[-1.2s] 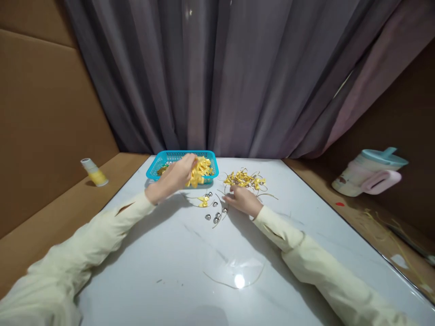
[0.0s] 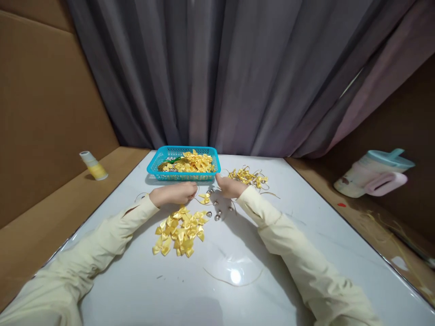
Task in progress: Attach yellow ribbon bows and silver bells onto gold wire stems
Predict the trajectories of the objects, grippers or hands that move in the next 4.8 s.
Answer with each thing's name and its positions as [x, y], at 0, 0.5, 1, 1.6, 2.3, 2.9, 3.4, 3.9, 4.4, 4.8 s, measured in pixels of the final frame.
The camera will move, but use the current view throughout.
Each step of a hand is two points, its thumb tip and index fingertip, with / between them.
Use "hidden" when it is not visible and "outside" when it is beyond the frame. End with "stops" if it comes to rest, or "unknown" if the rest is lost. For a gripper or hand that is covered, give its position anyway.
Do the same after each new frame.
bundle of gold wire stems: hidden [247, 199] hidden hidden [251, 179] [251, 222] stops
left hand: [191, 195]/[192, 200] [176, 179]/[176, 183] [149, 178]/[149, 177] [149, 182]/[151, 181] unknown
right hand: [218, 191]/[216, 184] [247, 181]/[241, 185] [181, 207]/[181, 194] [189, 196]/[188, 199] [252, 176]/[255, 178] [268, 196]/[257, 194] [264, 199]/[264, 198] [272, 196]/[272, 196] [274, 192]/[276, 191] [262, 197]/[263, 197]

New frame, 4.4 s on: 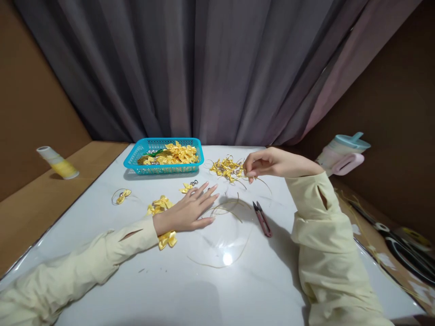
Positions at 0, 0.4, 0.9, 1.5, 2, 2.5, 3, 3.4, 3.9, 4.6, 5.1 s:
yellow ribbon bow: hidden hidden hidden hidden hidden [170, 225] [175, 225] [175, 231] [176, 231] [175, 257] [174, 245]
left hand: [213, 221]/[219, 197] [213, 221]/[215, 196] [217, 256]/[233, 244] [237, 233]/[237, 205] [177, 273]/[193, 240] [158, 277]/[158, 274] [162, 219]/[167, 217] [174, 228]/[177, 223] [172, 227]/[178, 216] [161, 229]/[172, 227] [169, 242]/[176, 239]
right hand: [250, 176]/[252, 176] [243, 183]/[244, 183] [238, 186]/[240, 184] [264, 177]/[268, 182] [221, 188]/[222, 192] [178, 226]/[168, 226] [183, 225]/[179, 229] [188, 232]/[174, 229] [181, 238]/[172, 231] [178, 259]/[181, 255] [180, 242]/[181, 239]

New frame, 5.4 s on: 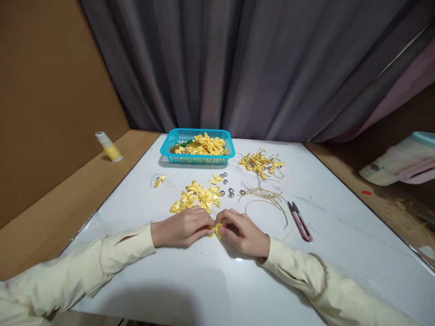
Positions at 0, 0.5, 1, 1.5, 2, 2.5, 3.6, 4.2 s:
right hand: [221, 228]/[218, 227] [225, 231]/[223, 230] [220, 239]/[223, 233] [219, 231]/[221, 233] [218, 228]/[222, 232] [219, 229]/[228, 232] [217, 229]/[225, 228] [217, 231]/[226, 218]

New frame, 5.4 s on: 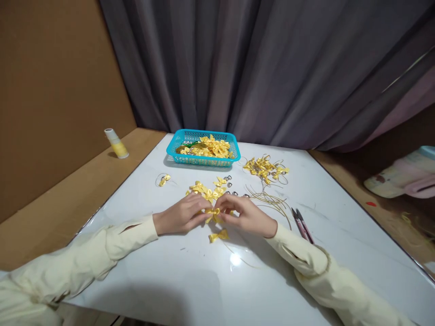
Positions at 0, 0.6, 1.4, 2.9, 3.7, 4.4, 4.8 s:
yellow ribbon bow: [213, 215] [213, 215] [214, 215] [215, 229] [215, 226] hidden hidden
left hand: [208, 216]/[213, 210] [208, 218]/[209, 219] [208, 218]/[212, 218] [214, 221]/[209, 229] [214, 220]/[206, 225] [215, 204]/[216, 216] [213, 214]/[214, 205]
right hand: [220, 215]/[217, 212] [220, 217]/[218, 222] [224, 218]/[221, 225] [222, 230]/[228, 227] [223, 226]/[228, 224] [216, 220]/[215, 216] [215, 216]/[222, 209]

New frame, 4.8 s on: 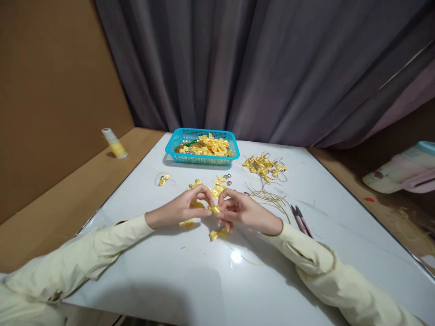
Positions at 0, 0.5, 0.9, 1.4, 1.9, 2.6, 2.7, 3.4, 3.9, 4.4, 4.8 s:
yellow ribbon bow: [215, 210] [218, 209] [217, 210] [214, 211] [218, 212] [219, 222] [227, 223] [228, 225] [221, 217] hidden hidden
yellow ribbon bow: hidden hidden hidden hidden hidden hidden [186, 220] [189, 221] [199, 221] [204, 205] [207, 215]
left hand: [213, 212]/[214, 203] [213, 211]/[214, 204] [215, 213]/[213, 204] [217, 214]/[207, 208] [214, 214]/[208, 213] [214, 211]/[212, 217] [208, 208]/[207, 209] [197, 220]/[191, 221] [208, 237]/[197, 223] [204, 197]/[203, 207] [208, 200]/[209, 208]
right hand: [215, 214]/[222, 207] [231, 201]/[237, 196] [293, 173]/[284, 164] [223, 217]/[219, 213] [221, 216]/[227, 215] [226, 226]/[235, 223] [231, 225]/[238, 221] [232, 221]/[234, 222] [220, 218]/[217, 222] [215, 215]/[213, 209] [212, 214]/[213, 213]

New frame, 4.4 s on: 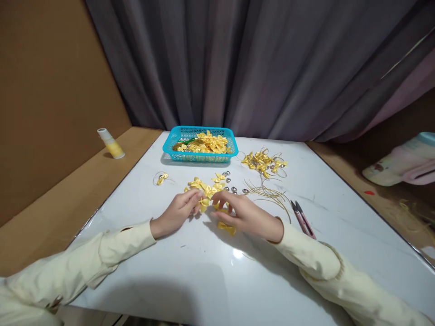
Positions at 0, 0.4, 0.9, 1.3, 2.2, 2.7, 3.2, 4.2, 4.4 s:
yellow ribbon bow: [203, 204] [207, 214] [215, 221] [213, 225] [214, 230] [212, 230] [217, 235] [218, 227] [223, 227]
left hand: [203, 195]/[202, 206] [207, 199]/[209, 206] [207, 221]/[209, 218] [207, 221]/[207, 221] [209, 232]/[206, 229] [210, 228]/[207, 231] [211, 231]/[207, 235] [212, 222]/[210, 229] [212, 212]/[215, 219]
right hand: [214, 214]/[213, 207] [212, 212]/[212, 211] [215, 218]/[221, 217] [218, 223]/[221, 223] [218, 225]/[219, 226] [218, 229]/[221, 231] [221, 234]/[231, 233] [220, 234]/[228, 230] [228, 230]/[236, 231]

